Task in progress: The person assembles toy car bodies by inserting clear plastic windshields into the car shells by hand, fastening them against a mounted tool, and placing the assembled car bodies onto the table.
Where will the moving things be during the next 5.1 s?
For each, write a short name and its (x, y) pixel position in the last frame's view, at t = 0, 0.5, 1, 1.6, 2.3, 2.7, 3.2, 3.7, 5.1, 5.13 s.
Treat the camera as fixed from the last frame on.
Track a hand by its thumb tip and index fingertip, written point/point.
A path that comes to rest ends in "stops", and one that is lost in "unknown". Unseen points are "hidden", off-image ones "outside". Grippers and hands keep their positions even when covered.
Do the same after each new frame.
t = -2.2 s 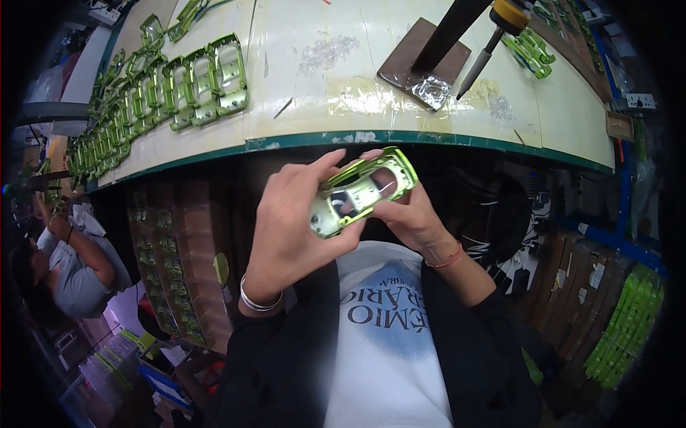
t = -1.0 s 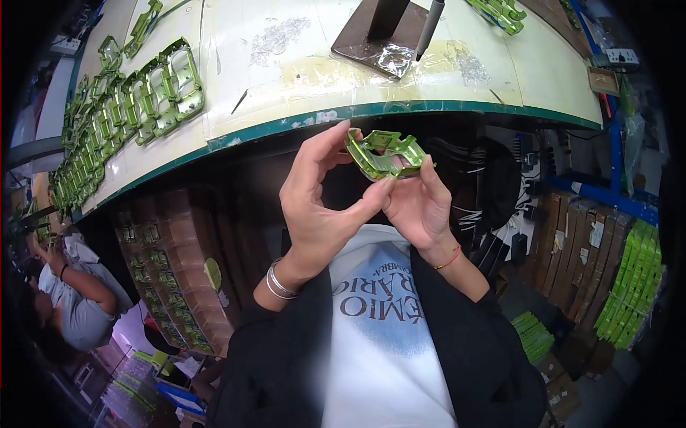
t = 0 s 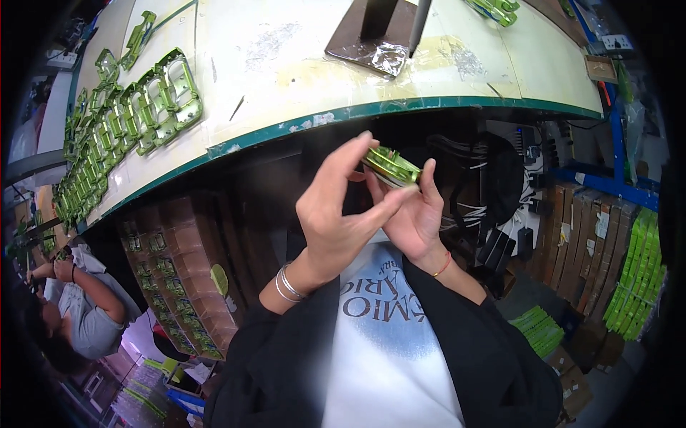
green toy car shell: (391, 167) (393, 163) (417, 147) (455, 98) (474, 74) (476, 72) (475, 68) (472, 69) (479, 71) (478, 72)
left hand: (398, 187)/(369, 133) (335, 151)/(331, 143) (406, 184)/(396, 146) (425, 164)/(372, 101) (449, 170)/(368, 79) (457, 169)/(376, 79) (459, 171)/(381, 79) (458, 176)/(380, 81) (428, 114)/(398, 59) (425, 112)/(397, 59)
right hand: (435, 161)/(386, 153) (426, 152)/(380, 154) (451, 151)/(409, 146) (445, 111)/(474, 102) (456, 93)/(492, 81) (463, 88)/(496, 79) (463, 86)/(499, 75) (463, 88)/(498, 75) (439, 89)/(510, 80) (439, 88)/(509, 79)

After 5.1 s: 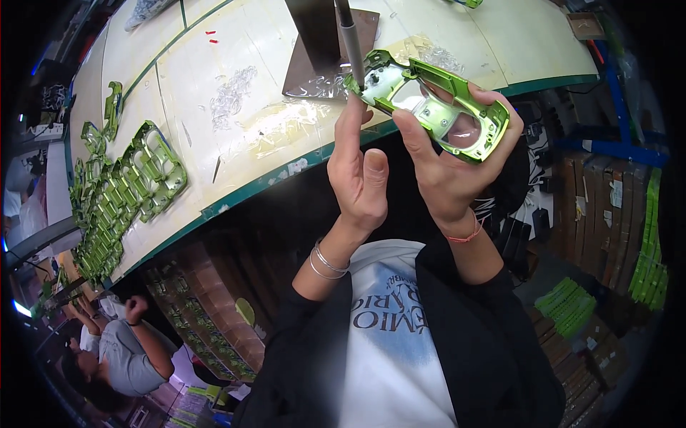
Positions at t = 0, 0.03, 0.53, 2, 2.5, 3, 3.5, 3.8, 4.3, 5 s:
green toy car shell: (429, 105) (428, 105) (424, 113) (428, 111) (441, 101) (448, 10) outside outside stops
green toy car shell: (164, 156) (164, 156) (164, 156) (164, 156) (164, 156) (164, 156) (164, 156) (159, 153) (342, 212) (374, 195)
left hand: (388, 158)/(353, 90) (385, 155)/(352, 89) (382, 156)/(351, 87) (382, 155)/(356, 89) (377, 159)/(353, 107) (382, 216)/(368, 174) (189, 171)/(177, 175) (182, 161)/(173, 165) (328, 221)/(316, 207) (257, 149)/(248, 143)
right hand: (400, 119)/(481, 87) (399, 118)/(479, 87) (386, 128)/(475, 94) (381, 131)/(477, 93) (398, 120)/(483, 81) (441, 20)/(475, 11) (453, 15)/(474, 1) (457, 104)/(459, 94) (365, 207)/(337, 171) (401, 181)/(363, 158)

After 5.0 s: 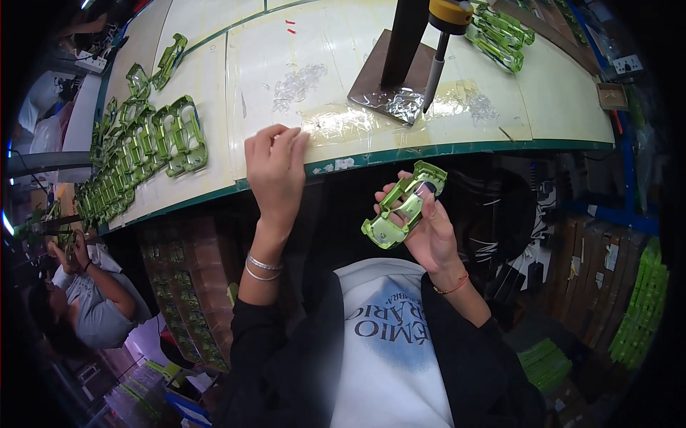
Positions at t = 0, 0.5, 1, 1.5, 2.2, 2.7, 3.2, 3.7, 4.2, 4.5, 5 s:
green toy car shell: (405, 205) (407, 204) (413, 197) (410, 203) (410, 203) (399, 208) (399, 209) (399, 211) (404, 210) (424, 211) (484, 207)
left hand: (307, 140)/(301, 131) (297, 114)/(294, 111) (352, 191)/(358, 182) (367, 221)/(370, 216) (374, 228)/(375, 223) (370, 232)/(365, 225) (373, 230)/(369, 226) (373, 233)/(371, 227) (377, 224)/(373, 222) (404, 229)/(404, 212) (476, 156)/(478, 148)
right hand: (432, 197)/(399, 173) (435, 197)/(402, 173) (448, 178)/(409, 168) (450, 177)/(419, 184) (446, 177)/(412, 189) (435, 179)/(409, 190) (434, 180)/(407, 189) (436, 180)/(409, 196) (437, 179)/(411, 194) (449, 183)/(426, 192) (500, 193)/(476, 192)

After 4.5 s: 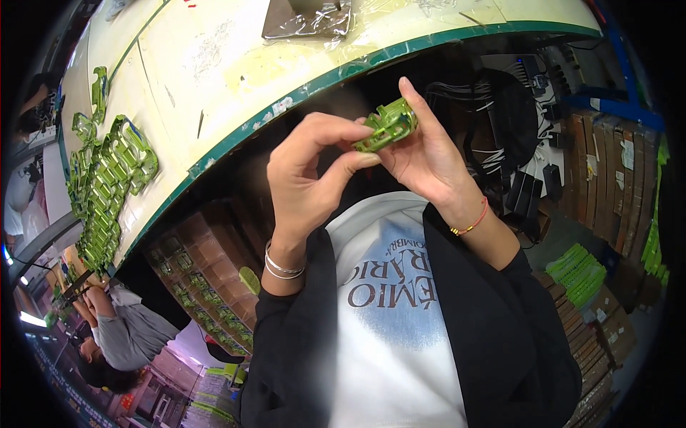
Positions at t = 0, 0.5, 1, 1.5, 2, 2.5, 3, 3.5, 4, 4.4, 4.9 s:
green toy car shell: (386, 126) (469, 108) (463, 110) (465, 107) (476, 103) (454, 108) (413, 124) (412, 121) (419, 115) stops
left hand: (370, 156)/(361, 135) (437, 47)/(436, 37) (427, 16)/(419, 14) (437, 28)/(437, 19) (435, 61)/(428, 42) (408, 121)/(408, 116) (402, 152)/(407, 145) (400, 151)/(403, 144) (398, 154)/(406, 148) (383, 160)/(402, 148) (384, 155)/(397, 151)
right hand: (412, 86)/(388, 105) (487, 89)/(456, 93) (483, 89)/(468, 104) (486, 86)/(461, 95) (492, 86)/(464, 89) (474, 83)/(448, 96) (439, 93)/(417, 108) (441, 93)/(421, 105) (446, 90)/(430, 91) (440, 93)/(429, 93) (438, 94)/(434, 89)

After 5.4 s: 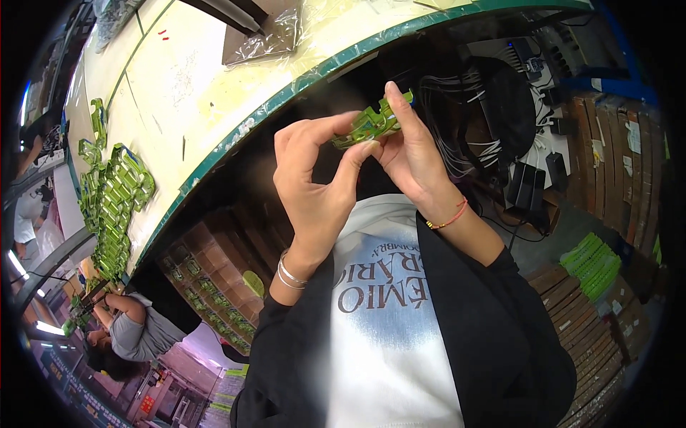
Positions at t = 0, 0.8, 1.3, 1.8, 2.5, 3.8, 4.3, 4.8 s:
green toy car shell: (372, 122) (372, 104) (360, 80) (325, 28) (323, 19) (328, 15) stops
left hand: (367, 148)/(350, 123) (401, 182)/(344, 125) (378, 168)/(300, 105) (352, 139)/(252, 81) (361, 139)/(250, 72) (376, 133)/(254, 68) (307, 99)/(266, 46) (301, 101)/(268, 46)
right hand: (396, 90)/(382, 96) (408, 75)/(391, 80) (374, 62)/(413, 42) (310, 25)/outside (306, 19)/outside (303, 18)/outside (288, 43)/outside (282, 42)/outside

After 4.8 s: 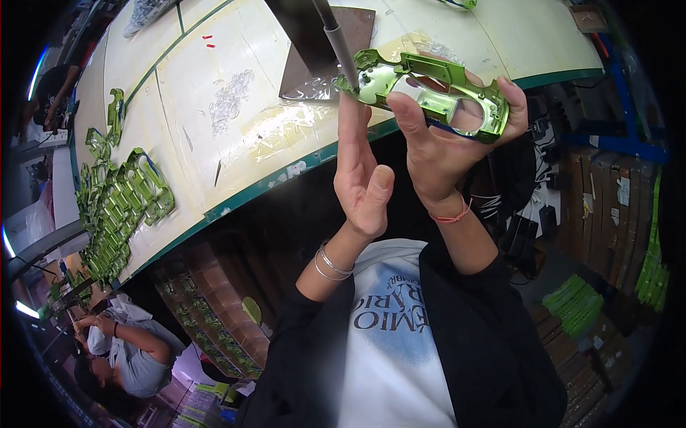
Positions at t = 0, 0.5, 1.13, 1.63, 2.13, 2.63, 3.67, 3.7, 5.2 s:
green toy car shell: (423, 95) (427, 98) (430, 97) (428, 130) (437, 116) (507, 24) (515, 4) (517, 3) outside
green toy car shell: (153, 180) (153, 180) (153, 180) (153, 180) (153, 180) (153, 180) (153, 180) (150, 176) (376, 195)
left hand: (388, 173)/(341, 95) (385, 171)/(344, 94) (383, 163)/(349, 91) (332, 170)/(341, 112) (332, 165)/(348, 110) (400, 233)/(400, 188) (186, 197)/(179, 198) (172, 194)/(166, 198) (241, 111)/(236, 110)

